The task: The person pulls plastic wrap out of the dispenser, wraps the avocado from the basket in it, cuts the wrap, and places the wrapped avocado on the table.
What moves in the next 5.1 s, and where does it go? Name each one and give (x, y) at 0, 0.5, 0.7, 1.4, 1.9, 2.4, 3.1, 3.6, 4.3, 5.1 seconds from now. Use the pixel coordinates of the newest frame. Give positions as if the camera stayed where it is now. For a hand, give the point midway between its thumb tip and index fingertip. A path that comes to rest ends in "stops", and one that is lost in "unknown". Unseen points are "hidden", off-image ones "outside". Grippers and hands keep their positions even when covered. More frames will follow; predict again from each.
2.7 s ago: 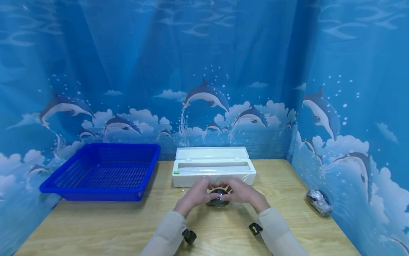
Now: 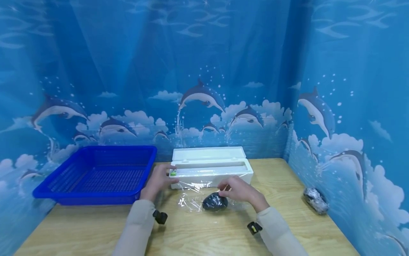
right hand: (218, 193) (217, 192) (212, 188) (180, 177) (178, 178) (179, 177) (184, 176) (182, 177) (184, 178) (190, 176)

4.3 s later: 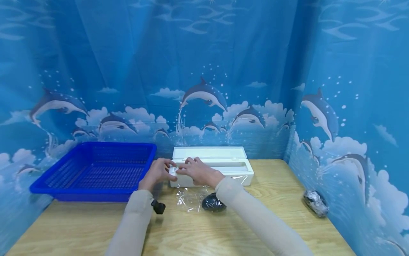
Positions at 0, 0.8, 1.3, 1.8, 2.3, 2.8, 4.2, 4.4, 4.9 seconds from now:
right hand: (184, 177) (190, 176) (193, 177) (204, 177) (212, 177) (221, 176) (232, 176) (232, 176) (236, 175)

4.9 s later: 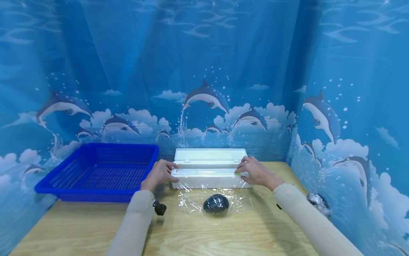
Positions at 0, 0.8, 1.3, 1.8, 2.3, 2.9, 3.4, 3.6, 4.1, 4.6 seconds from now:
dark avocado: (216, 203) (216, 203) (216, 203) (216, 203) (216, 203) (215, 203) (215, 209) stops
clear plastic wrap sheet: (212, 199) (212, 199) (212, 199) (212, 199) (212, 199) (208, 200) (207, 204) (207, 207) (206, 205) (213, 206)
left hand: (178, 174) (178, 175) (178, 175) (179, 175) (178, 174) (177, 174) (177, 178) (176, 180) (191, 186) (212, 212)
right hand: (237, 177) (248, 175) (248, 176) (252, 177) (238, 182) (218, 204) (218, 210) (218, 213) (217, 211) (216, 209)

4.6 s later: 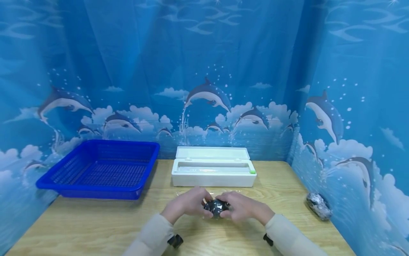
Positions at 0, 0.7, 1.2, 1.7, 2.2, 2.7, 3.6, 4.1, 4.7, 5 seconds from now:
left hand: (212, 211) (214, 209) (213, 208) (212, 206) (211, 204) (210, 202) (214, 204) (214, 207) stops
right hand: (217, 207) (219, 204) (218, 206) (218, 206) (217, 205) (215, 204) (219, 199) (216, 204) stops

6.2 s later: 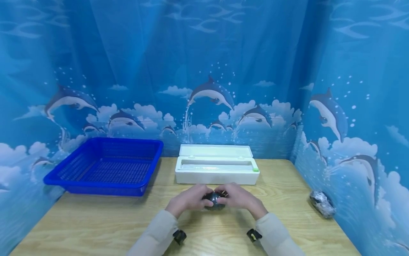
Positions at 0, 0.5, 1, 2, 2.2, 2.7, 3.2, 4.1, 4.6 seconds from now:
clear plastic wrap sheet: (215, 201) (218, 201) (219, 201) (214, 210) (214, 211) stops
left hand: (213, 204) (215, 197) (214, 193) (209, 199) (210, 199) (211, 201) (213, 201) stops
right hand: (214, 197) (216, 193) (214, 197) (212, 194) (212, 197) (213, 200) (214, 203) (216, 209) (215, 209)

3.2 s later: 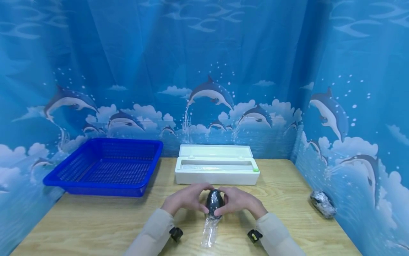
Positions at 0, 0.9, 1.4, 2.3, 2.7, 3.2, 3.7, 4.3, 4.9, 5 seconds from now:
dark avocado: (214, 202) (214, 204) (215, 203) (214, 204) (215, 204) (214, 195) (214, 186) (214, 185) (214, 195) (213, 195)
clear plastic wrap sheet: (213, 213) (213, 214) (213, 214) (213, 214) (213, 214) (213, 204) (213, 193) (214, 186) (213, 197) (213, 198)
left hand: (213, 202) (213, 203) (214, 204) (212, 205) (212, 206) (213, 197) (214, 190) (209, 177) (210, 186) (209, 186)
right hand: (214, 204) (215, 210) (215, 209) (214, 210) (214, 210) (213, 202) (213, 189) (215, 186) stops

